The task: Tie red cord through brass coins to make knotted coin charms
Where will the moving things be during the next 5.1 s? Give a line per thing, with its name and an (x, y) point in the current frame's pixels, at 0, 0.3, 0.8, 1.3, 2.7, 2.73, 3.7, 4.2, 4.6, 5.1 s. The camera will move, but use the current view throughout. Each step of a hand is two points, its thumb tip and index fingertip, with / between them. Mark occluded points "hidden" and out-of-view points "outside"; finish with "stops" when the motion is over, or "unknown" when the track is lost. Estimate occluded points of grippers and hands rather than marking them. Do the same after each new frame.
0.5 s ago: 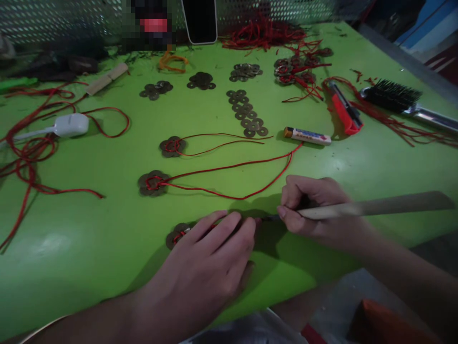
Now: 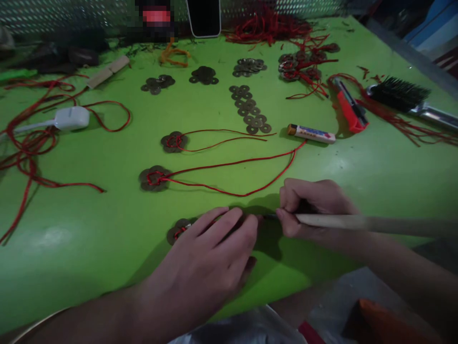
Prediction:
wooden-handled craft knife: (354, 223) (367, 209) (367, 208) (363, 200) (356, 185) (357, 186) (352, 192) (348, 190) (344, 189) (349, 200)
left hand: (251, 250)/(257, 230) (252, 226)/(258, 218) (254, 213)/(255, 210) (255, 216)/(256, 214) (258, 217)/(258, 213) stops
right hand: (277, 216)/(299, 218) (280, 211)/(299, 212) (279, 212)/(300, 213) (280, 210)/(299, 212) (280, 202)/(298, 204) (280, 203)/(298, 205) (278, 207)/(296, 208) (278, 207)/(297, 210) (275, 205)/(296, 209) (270, 212)/(291, 219)

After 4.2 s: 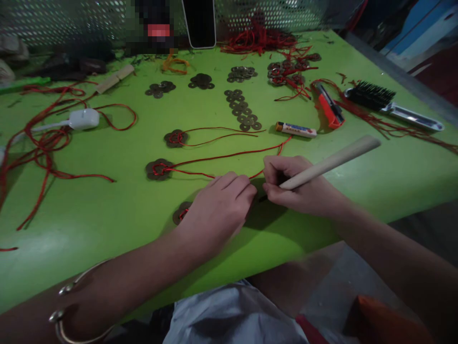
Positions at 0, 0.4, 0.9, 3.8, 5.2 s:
wooden-handled craft knife: (319, 169) (316, 169) (318, 175) (345, 34) (255, 198)
brass coin charm with red cord: (182, 213) (182, 214) (182, 214) hidden (150, 178)
right hand: (266, 189)/(281, 189) (263, 188)/(280, 188) (259, 193)/(276, 196) (296, 14)/(289, 34) (204, 214)/(200, 208)

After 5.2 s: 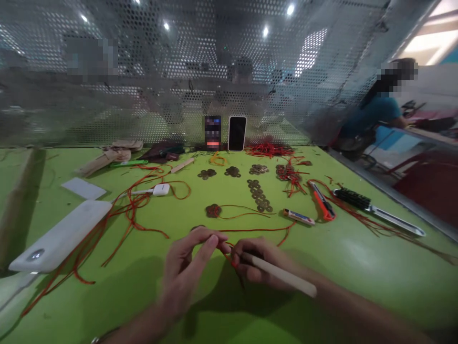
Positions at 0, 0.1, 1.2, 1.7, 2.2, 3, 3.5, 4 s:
wooden-handled craft knife: (276, 271) (277, 269) hidden hidden (309, 153) (313, 212) (316, 215) (284, 238)
brass coin charm with red cord: (223, 247) (224, 243) (292, 165) (282, 165) (285, 169) stops
short red cord piece: hidden hidden hidden hidden (278, 180) (257, 217) (257, 222) (221, 236)
right hand: (239, 277)/(236, 271) (243, 271)/(239, 267) (304, 162)/(306, 163) (285, 165)/(290, 170) (282, 156)/(286, 167) (279, 189)/(283, 200) (284, 192)/(290, 203) (246, 239)/(250, 241)

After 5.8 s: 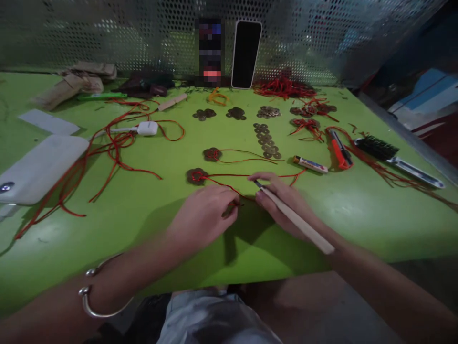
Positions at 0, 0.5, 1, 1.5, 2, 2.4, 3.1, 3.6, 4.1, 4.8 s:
wooden-handled craft knife: (294, 218) (300, 187) (289, 194) (289, 195) (287, 194) (287, 192) (284, 184) (289, 182) (287, 185) (286, 184)
right hand: (257, 195)/(250, 186) (251, 200)/(248, 201) (250, 207)/(252, 203) (251, 207)/(251, 204) (250, 207)/(251, 204) (249, 207)/(250, 202) (247, 204)/(249, 201) (249, 201)/(254, 200) stops

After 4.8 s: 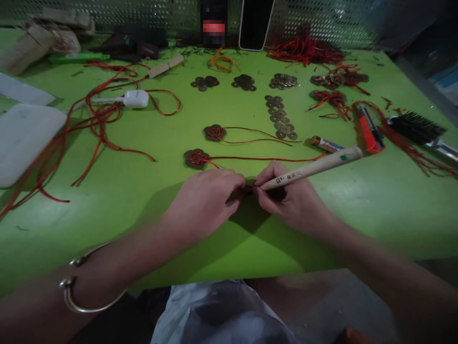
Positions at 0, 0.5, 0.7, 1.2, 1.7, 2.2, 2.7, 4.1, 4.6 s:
wooden-handled craft knife: (306, 170) (304, 170) (304, 171) (304, 171) (303, 172) (270, 178) (303, 173) hidden hidden
short red cord piece: (248, 189) (249, 187) (247, 188) (247, 189) (249, 189) (242, 187) (252, 172) (226, 168) (226, 164)
left hand: (233, 194)/(238, 196) (235, 194)/(243, 194) (234, 194)/(240, 194) (234, 195)/(237, 197) (232, 197)/(236, 199) (223, 199)/(230, 201) (255, 175)/(250, 184) (180, 120)/(193, 144) unknown
right hand: (255, 192)/(261, 191) (256, 192)/(259, 190) (256, 191)/(261, 189) (256, 191)/(260, 190) (257, 192)/(259, 190) (251, 196)/(250, 195) (266, 170)/(257, 174) unknown

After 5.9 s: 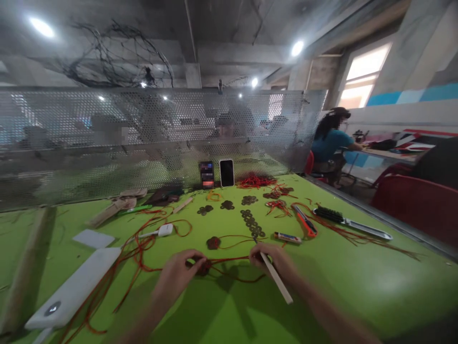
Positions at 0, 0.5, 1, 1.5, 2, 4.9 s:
wooden-handled craft knife: (275, 274) (269, 267) (261, 282) (237, 283) (239, 285) (277, 212)
short red cord piece: (229, 259) (224, 253) (223, 260) (216, 273) (217, 286) hidden
left hand: (206, 258)/(206, 262) (200, 254)/(201, 257) (207, 269)/(211, 253) (208, 284)/(214, 287) (214, 291)/(215, 297) (185, 283)/(186, 273)
right hand: (254, 258)/(251, 261) (250, 253)/(248, 254) (242, 266)/(238, 268) (225, 281)/(219, 283) (232, 284)/(223, 285) (290, 215)/(292, 212)

